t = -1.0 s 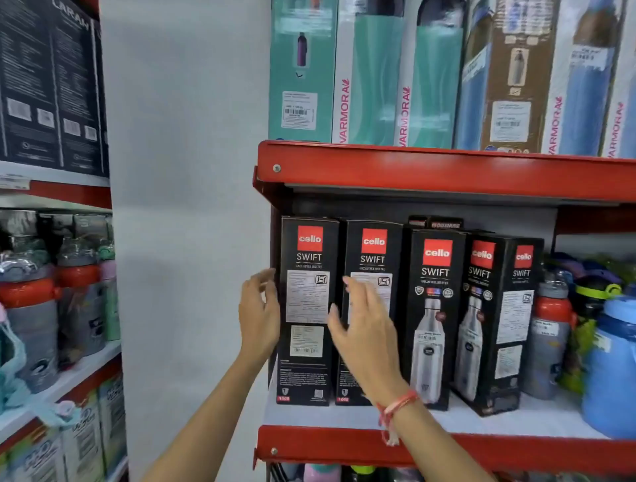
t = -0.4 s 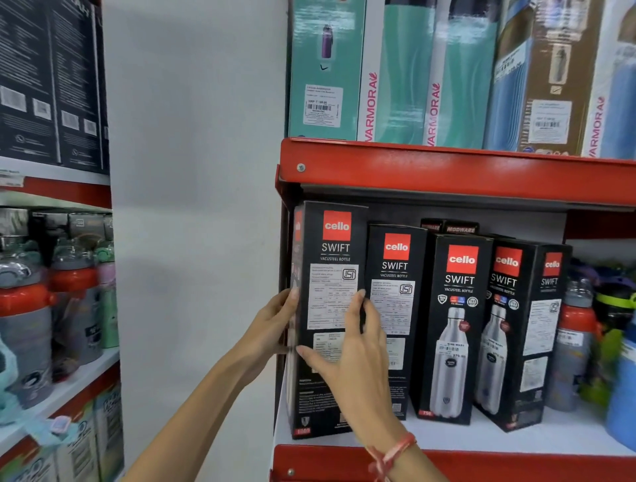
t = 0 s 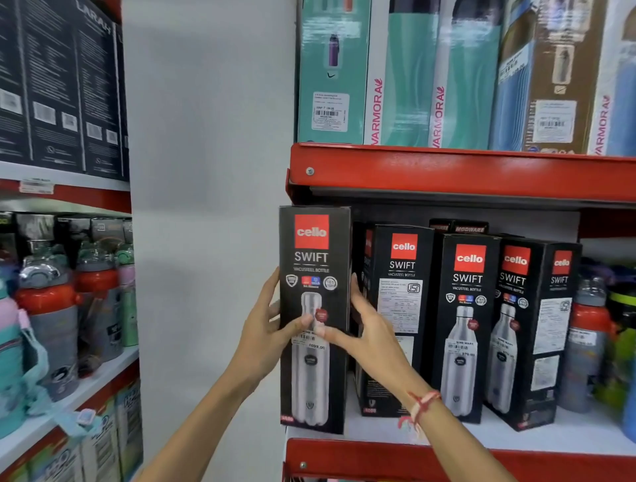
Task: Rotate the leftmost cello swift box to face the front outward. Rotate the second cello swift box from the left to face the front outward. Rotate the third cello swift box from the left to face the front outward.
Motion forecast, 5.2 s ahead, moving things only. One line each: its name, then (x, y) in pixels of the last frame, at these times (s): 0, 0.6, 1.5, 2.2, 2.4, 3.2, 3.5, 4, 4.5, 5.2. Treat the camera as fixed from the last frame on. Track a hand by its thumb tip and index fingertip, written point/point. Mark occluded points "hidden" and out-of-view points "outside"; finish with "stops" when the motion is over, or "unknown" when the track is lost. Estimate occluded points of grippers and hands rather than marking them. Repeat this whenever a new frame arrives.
black Cello Swift bottle box: (314, 318) (327, 318) stops
black Cello Swift bottle box: (396, 320) (396, 320) (447, 329) (435, 320) (420, 318) (404, 320) stops
black Cello Swift bottle box: (533, 332) (533, 332) (533, 332) (533, 332) (533, 332) (533, 332) (528, 329) (570, 324) (537, 319) (534, 326)
left hand: (312, 317)/(289, 267) (323, 317)/(295, 273) (374, 311)/(357, 278) (436, 335)/(383, 277) (420, 330)/(373, 280) (430, 331)/(413, 297) (502, 343)/(496, 322) (594, 360)/(535, 291) (538, 347)/(500, 292) (489, 352)/(488, 344)
right hand: (313, 326)/(339, 269) (330, 318)/(358, 281) (386, 315)/(456, 258) (431, 319)/(445, 249) (423, 312)/(439, 245) (525, 310)/(542, 287) (510, 333)/(572, 308) (601, 341)/(593, 281) (555, 326)/(550, 282) (527, 330)/(560, 287)

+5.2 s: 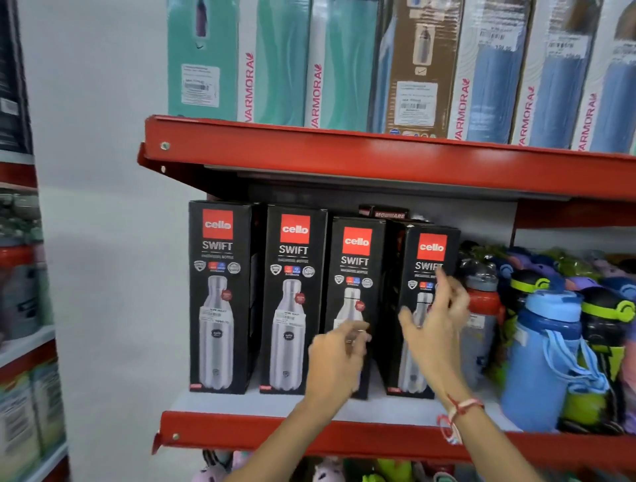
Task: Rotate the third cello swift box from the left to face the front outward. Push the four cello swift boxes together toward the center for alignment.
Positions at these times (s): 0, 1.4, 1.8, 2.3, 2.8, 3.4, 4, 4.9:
black Cello Swift bottle box: (220, 296) (201, 312) stops
black Cello Swift bottle box: (292, 299) (292, 299) (292, 299) (292, 302) (287, 311) stops
black Cello Swift bottle box: (353, 306) (353, 306) (353, 306) (353, 306) (353, 306) (353, 306) (362, 316) (365, 324)
left hand: (363, 332)/(367, 324) (124, 361)/(159, 328) (263, 362)/(267, 327) (257, 353)/(263, 337) (229, 382)/(249, 353) (357, 366)/(345, 335) (348, 366)/(331, 349) (442, 357)/(414, 334)
right hand: (404, 312)/(437, 270) (219, 366)/(237, 332) (312, 346)/(320, 334) (316, 347)/(316, 337) (322, 373)/(315, 352) (383, 356)/(380, 341) (388, 363)/(386, 339) (468, 354)/(465, 334)

